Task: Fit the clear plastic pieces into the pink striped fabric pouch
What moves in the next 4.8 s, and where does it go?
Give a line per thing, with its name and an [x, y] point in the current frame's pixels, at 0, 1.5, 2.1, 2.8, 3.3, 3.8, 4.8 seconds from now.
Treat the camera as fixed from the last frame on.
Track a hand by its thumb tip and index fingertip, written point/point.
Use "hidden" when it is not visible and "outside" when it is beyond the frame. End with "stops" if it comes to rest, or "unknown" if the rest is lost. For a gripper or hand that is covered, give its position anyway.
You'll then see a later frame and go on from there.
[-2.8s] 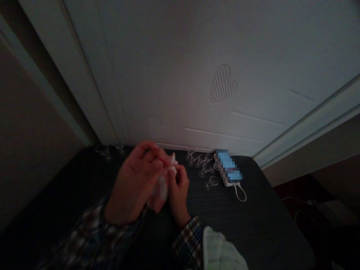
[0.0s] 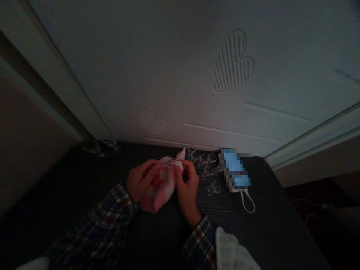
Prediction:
pink striped cloth: [162, 187] [165, 189] [165, 188] [166, 184] [163, 190] [167, 188] [170, 188]
clear plastic ring clip: [165, 165] [164, 168] [166, 167] [175, 161] [166, 175] [172, 164] [173, 164]
left hand: [161, 166]/[162, 169] [169, 172]/[168, 165] [168, 174]/[167, 159] [178, 161]/[177, 152] [165, 173]/[163, 174] [166, 167]/[171, 160] [168, 172]/[170, 167]
right hand: [178, 168]/[177, 166] [181, 169]/[179, 169] [181, 169]/[179, 169] [188, 168]/[186, 168] [184, 170]/[181, 169] [181, 172]/[181, 166] [187, 170]/[186, 165]

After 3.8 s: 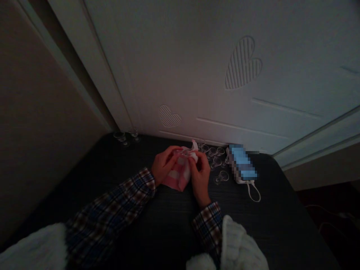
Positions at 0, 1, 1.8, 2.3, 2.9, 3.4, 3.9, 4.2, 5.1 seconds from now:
pink striped cloth: [180, 173] [182, 173] [175, 184] [180, 184] [184, 181] [183, 181] [184, 179] [184, 175] [181, 177]
clear plastic ring clip: [184, 151] [186, 152] [178, 139] [186, 146] [194, 143] stops
clear plastic ring clip: [120, 137] [120, 137] [120, 137] [120, 137] [120, 137] [120, 137] [135, 140] [144, 141] [179, 157]
left hand: [179, 155]/[183, 150] [180, 160]/[182, 156] [179, 148]/[178, 150] [186, 150]/[186, 149] [188, 147]/[191, 142] [128, 140]/[117, 131] unknown
right hand: [192, 159]/[192, 155] [197, 158]/[196, 154] [178, 178]/[175, 177] [182, 178]/[180, 177] [188, 174]/[185, 175] [188, 172]/[185, 173] [192, 168]/[187, 167] [195, 161]/[194, 154] [193, 158]/[190, 156]

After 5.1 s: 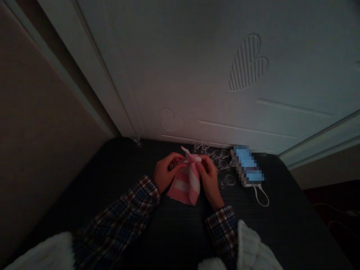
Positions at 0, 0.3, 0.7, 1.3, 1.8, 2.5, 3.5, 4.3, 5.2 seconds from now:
right hand: [198, 163]/[195, 160] [189, 168]/[188, 163] [196, 162]/[195, 164] [196, 164]/[196, 166] [199, 162]/[197, 162] [200, 162]/[198, 163] [196, 163]/[194, 164] [195, 163]/[194, 165] [196, 163]/[197, 157]

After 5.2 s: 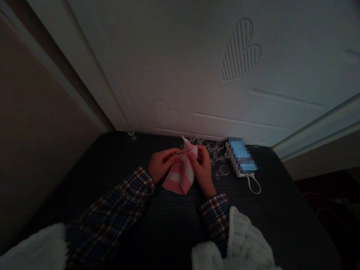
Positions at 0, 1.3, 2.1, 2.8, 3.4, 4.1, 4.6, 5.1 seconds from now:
pink striped cloth: [181, 172] [179, 173] [178, 174] [178, 173] [181, 177] [182, 177] [180, 179] [180, 180]
clear plastic ring clip: [181, 153] [175, 154] [170, 152] [171, 157] [180, 159] stops
left hand: [180, 157]/[182, 153] [180, 158]/[180, 148] [176, 157]/[172, 149] [180, 161]/[176, 154] [184, 163]/[183, 156] [184, 165]/[185, 159] [182, 162]/[183, 162] [184, 165]/[185, 167]
right hand: [191, 155]/[191, 150] [186, 157]/[187, 155] [186, 157]/[182, 153] [191, 152]/[183, 148] [194, 151]/[189, 154] [193, 153]/[187, 155] [193, 154]/[187, 155] [191, 155]/[185, 157]

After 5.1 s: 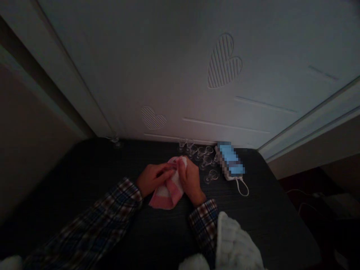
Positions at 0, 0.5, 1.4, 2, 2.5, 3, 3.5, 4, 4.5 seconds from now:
clear plastic ring clip: [172, 167] [170, 168] [171, 169] [170, 170] [168, 170] [171, 169] [170, 169] [166, 161] [166, 163]
left hand: [173, 172]/[175, 174] [172, 172]/[174, 164] [173, 174]/[174, 167] [174, 173]/[177, 166] [173, 175]/[174, 168] [174, 173]/[176, 168] [174, 173]/[176, 171] [169, 164]/[169, 160] [169, 166]/[168, 162]
right hand: [181, 162]/[174, 164] [181, 162]/[174, 161] [183, 160]/[176, 163] [181, 162]/[176, 162] [180, 162]/[175, 161] [180, 161]/[176, 161] [180, 162]/[176, 158] [176, 166]/[181, 158] [183, 161]/[178, 162]

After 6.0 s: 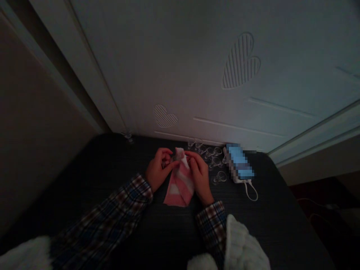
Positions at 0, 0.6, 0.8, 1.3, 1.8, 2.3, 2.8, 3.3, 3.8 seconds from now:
clear plastic ring clip: [174, 157] [178, 163] stops
left hand: [177, 161]/[173, 154] [180, 167]/[179, 163] [182, 169]/[182, 159] [184, 169]/[180, 162] [181, 166]/[181, 161] [180, 166]/[179, 158] [181, 167]/[180, 165] [179, 167]/[179, 160] [181, 167]/[180, 163]
right hand: [195, 159]/[186, 154] [189, 160]/[184, 159] [191, 159]/[189, 161] [197, 158]/[194, 161] [195, 159]/[193, 162] [193, 159]/[185, 163] [191, 161]/[186, 162] [189, 160]/[186, 166] [189, 162]/[191, 155]

